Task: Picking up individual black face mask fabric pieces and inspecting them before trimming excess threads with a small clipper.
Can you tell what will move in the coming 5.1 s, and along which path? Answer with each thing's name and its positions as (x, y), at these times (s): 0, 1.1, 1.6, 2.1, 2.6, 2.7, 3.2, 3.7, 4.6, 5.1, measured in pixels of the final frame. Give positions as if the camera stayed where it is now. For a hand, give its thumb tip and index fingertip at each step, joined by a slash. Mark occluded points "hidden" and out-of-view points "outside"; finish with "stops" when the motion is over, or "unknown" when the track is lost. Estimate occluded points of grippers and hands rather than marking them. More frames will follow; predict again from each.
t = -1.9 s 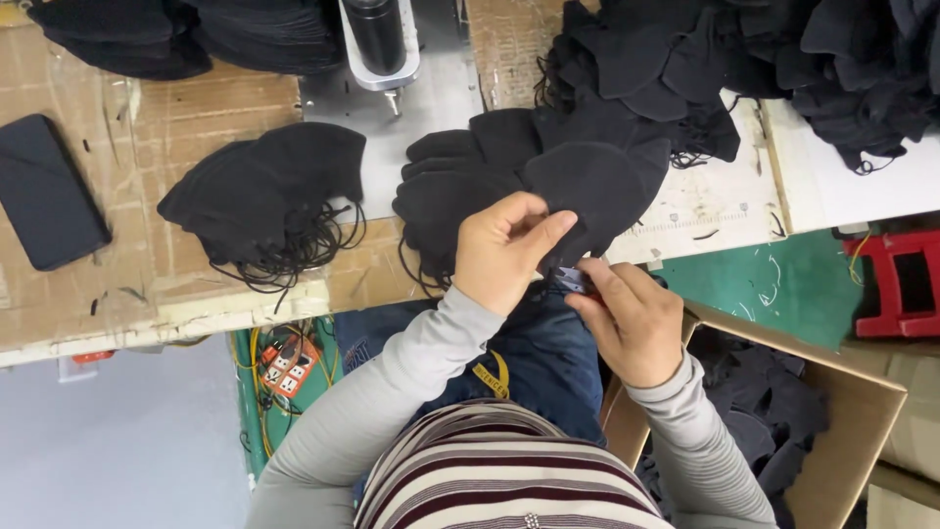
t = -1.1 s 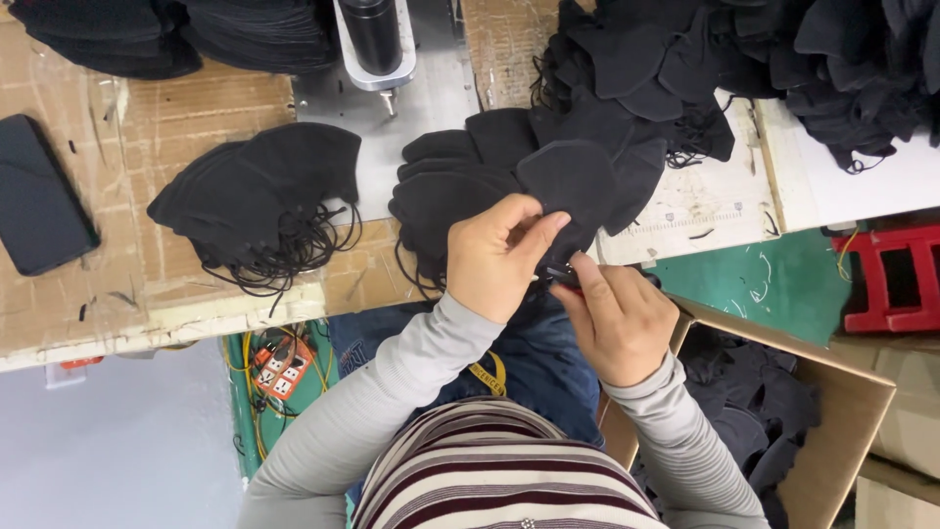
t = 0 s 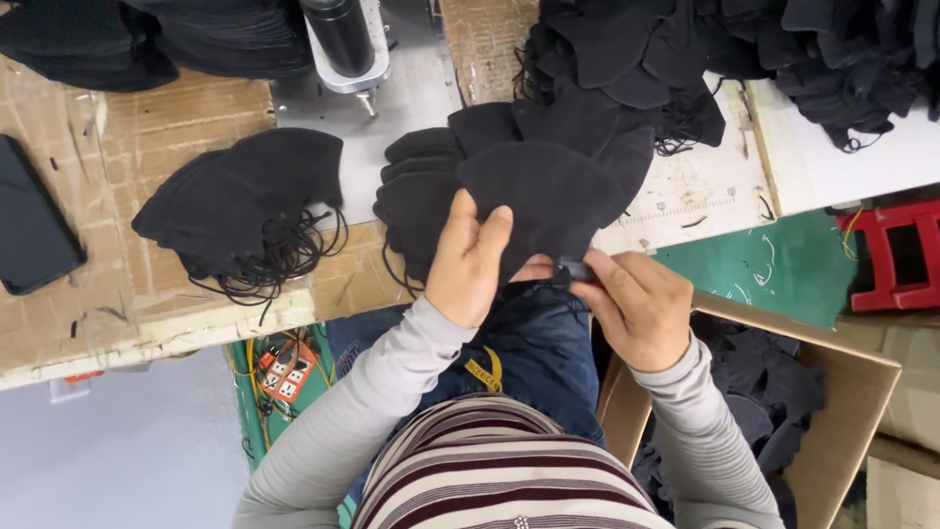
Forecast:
red thread clipper: (582, 272) (641, 142) (733, 154) (685, 270) (574, 284) (576, 289) (580, 331) (630, 295) (661, 183) (704, 199)
black face mask: (540, 198) (454, 213) (425, 210) (425, 210) (425, 210) (425, 210) (425, 210) (425, 210) hidden hidden
black face mask: (624, 159) (581, 162) (631, 192) (571, 179) (585, 201) (579, 202) (566, 241) (567, 227) (472, 218) (473, 215)
black face mask: hidden hidden hidden hidden hidden hidden (612, 160) (612, 160) (590, 180) (622, 198)
left hand: (507, 211)/(511, 207) (448, 247)/(455, 224) (480, 233)/(481, 222) (537, 219)/(521, 235) (546, 232)/(531, 241) (543, 232)/(528, 244) (553, 252)/(555, 217) (537, 227)/(557, 203) (436, 220)/(393, 166) (424, 225)/(389, 171)
right hand: (575, 285)/(593, 251) (611, 140)/(629, 144) (695, 162)/(689, 165) (714, 265)/(676, 246) (559, 297)/(575, 256) (555, 302)/(571, 262) (571, 347)/(580, 310) (623, 306)/(636, 264) (635, 183)/(663, 166) (661, 201)/(671, 190)

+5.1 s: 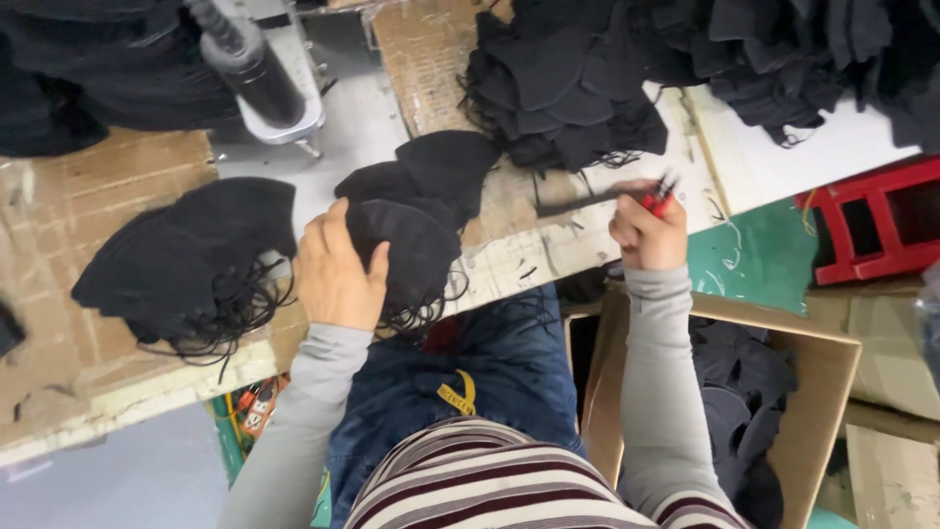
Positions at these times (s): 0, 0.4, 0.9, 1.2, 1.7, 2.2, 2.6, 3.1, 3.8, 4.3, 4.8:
red thread clipper: (660, 195) (719, 236) (626, 246) (609, 251) (652, 281) (732, 479) (741, 328) (634, 193) (754, 305) (753, 384) (573, 184)
black face mask: (585, 198) (621, 253) (566, 252) (530, 193) (577, 257) (730, 434) hidden hidden hidden hidden hidden
black face mask: hidden hidden hidden hidden hidden (548, 66) (545, 58) (554, 106) (704, 265) hidden hidden
black face mask: (448, 166) (448, 166) (448, 166) (448, 166) (448, 166) (448, 166) (448, 166) (448, 166) (448, 166) (452, 135) (515, 111)
left hand: (384, 248)/(340, 199) (376, 230)/(356, 193) (553, 265)/(543, 257) (499, 221)/(502, 209) (541, 266)/(524, 270) (539, 123)/(539, 72) (491, 61)/(488, 65) (479, 91)/(490, 100) (488, 140)/(487, 120) (437, 128)/(424, 107) (493, 105)/(479, 94)
right hand: (619, 201)/(627, 188) (682, 240)/(685, 237) (598, 253)/(581, 232) (603, 273)/(580, 249) (619, 287)/(622, 263) (707, 458)/(707, 475) (715, 317)/(712, 307) (600, 200)/(589, 202) (708, 287)/(722, 285) (725, 371)/(728, 369) (560, 193)/(544, 193)

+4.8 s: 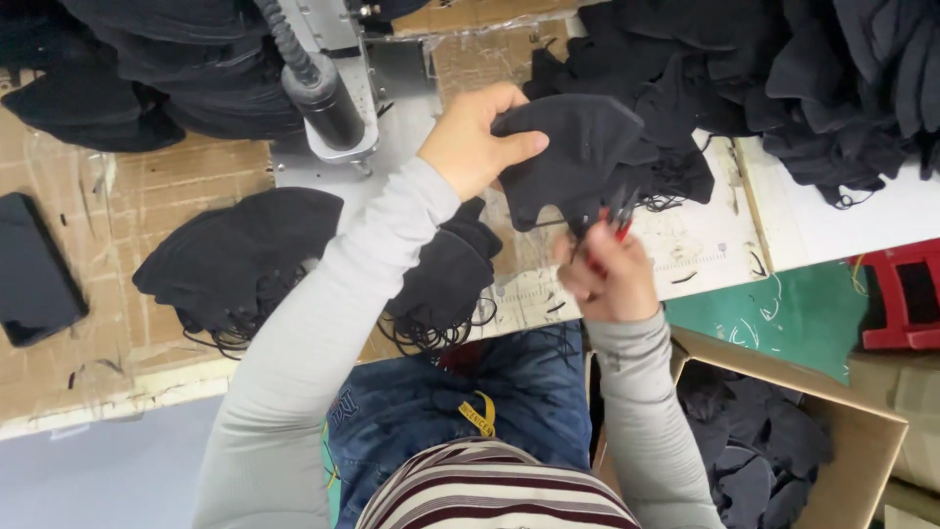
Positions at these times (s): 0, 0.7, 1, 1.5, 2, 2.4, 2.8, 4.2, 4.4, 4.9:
red thread clipper: (614, 223) (682, 277) (614, 325) (581, 321) (622, 359) (604, 332) (647, 314) (770, 518) (789, 351) (596, 166)
black face mask: (566, 151) (606, 254) (588, 230) (586, 232) (558, 235) (539, 254) (536, 257) (732, 470) hidden hidden
left hand: (544, 143)/(530, 131) (568, 280)/(560, 283) (565, 276)/(566, 263) (559, 280)/(559, 270) (528, 272)/(533, 237) (518, 271)/(529, 236) (505, 262)/(523, 251) (554, 409)/(562, 399) (567, 370)/(572, 356) (482, 300)/(487, 291)
right hand: (601, 231)/(585, 229) (651, 264)/(651, 271) (634, 329)/(633, 298) (566, 334)/(582, 298) (600, 386)/(599, 351) (591, 347)/(602, 307) (623, 335)/(618, 315) (745, 504)/(792, 524) (772, 334)/(791, 327) (600, 166)/(604, 140)

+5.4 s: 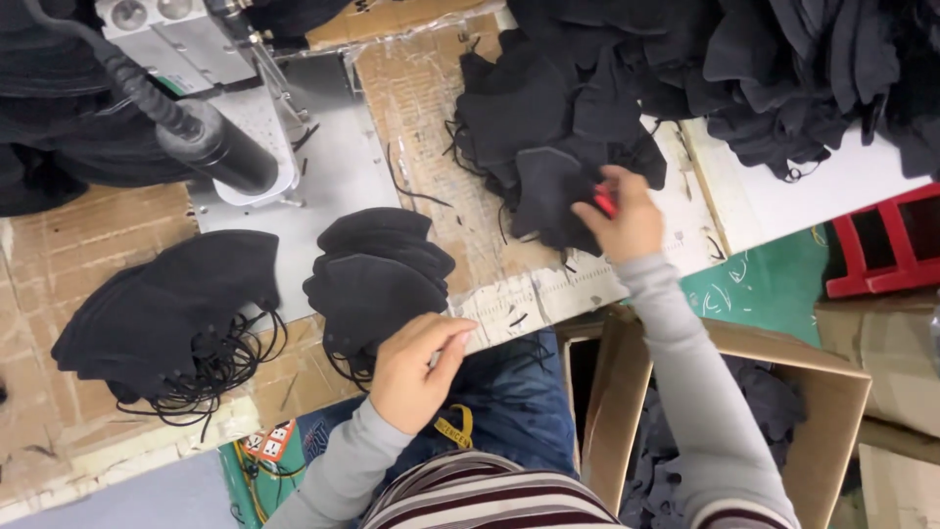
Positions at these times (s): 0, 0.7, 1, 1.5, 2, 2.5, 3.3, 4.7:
red thread clipper: (604, 200) (678, 180) (623, 219) (609, 337) (588, 353) (523, 463) (478, 450) (620, 364)
black face mask: (558, 191) (590, 209) (519, 307) (452, 346) (497, 473) (389, 506) (378, 451) (349, 313)
left hand: (462, 338)/(468, 327) (502, 290)/(507, 280) (498, 297)/(477, 247) (455, 300)/(442, 310) (459, 401)/(445, 368) (448, 396)/(457, 369) (452, 394)/(458, 379) (365, 290)/(332, 267)
right hand: (579, 206)/(607, 174) (633, 188)/(635, 184) (580, 238)/(580, 233) (564, 337)/(551, 313) (537, 353)/(537, 332) (508, 470)/(506, 429) (472, 451)/(478, 424) (608, 377)/(610, 350)

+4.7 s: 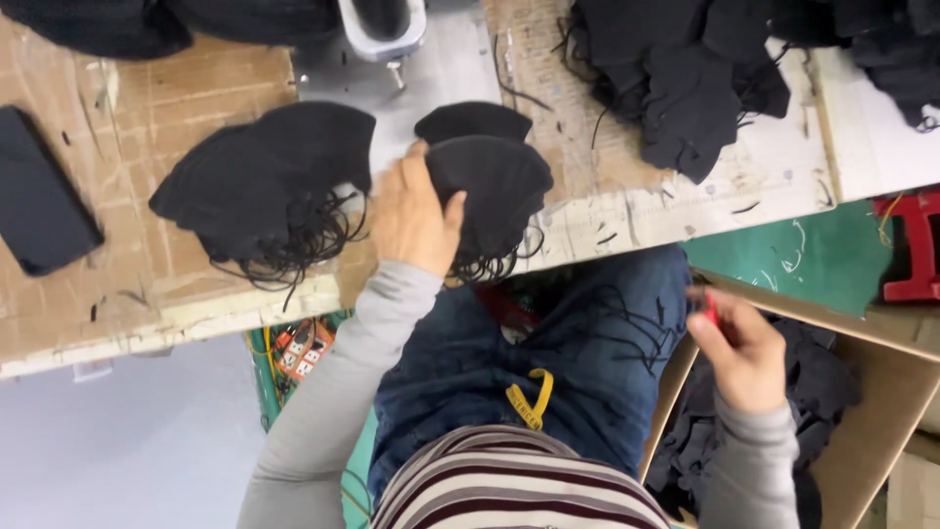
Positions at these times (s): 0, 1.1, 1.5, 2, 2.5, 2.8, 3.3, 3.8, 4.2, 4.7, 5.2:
red thread clipper: (708, 310) (701, 142) (698, 172) (758, 178) (773, 145) (770, 148) (745, 162) (688, 163) (747, 171) (642, 288) (622, 294)
black face mask: (488, 184) (547, 172) (547, 172) (547, 172) (547, 172) (547, 172) (547, 172) hidden hidden hidden hidden
black face mask: hidden (664, 116) (681, 113) (663, 105) (685, 149) (683, 164) (659, 122) (501, 189) (487, 191) stops
black face mask: hidden hidden hidden hidden hidden hidden hidden (617, 169) (644, 189) (581, 190) (640, 212)
left hand: (463, 192)/(433, 162) (533, 221)/(540, 190) (650, 189)/(668, 147) (594, 113)/(601, 97) (634, 146)/(629, 97) (626, 151)/(632, 117) (576, 117)/(575, 115) (447, 175)/(433, 161) (611, 215)/(582, 141) (553, 196)/(550, 188) (608, 216)/(598, 206)
right hand: (693, 322)/(698, 296) (669, 145)/(706, 135) (671, 182)/(675, 183) (730, 177)/(718, 169) (723, 149)/(731, 139) (721, 148)/(730, 142) (722, 153)/(712, 148) (659, 166)/(694, 133) (711, 180)/(715, 175) (642, 287)/(614, 275) (605, 304)/(623, 268)

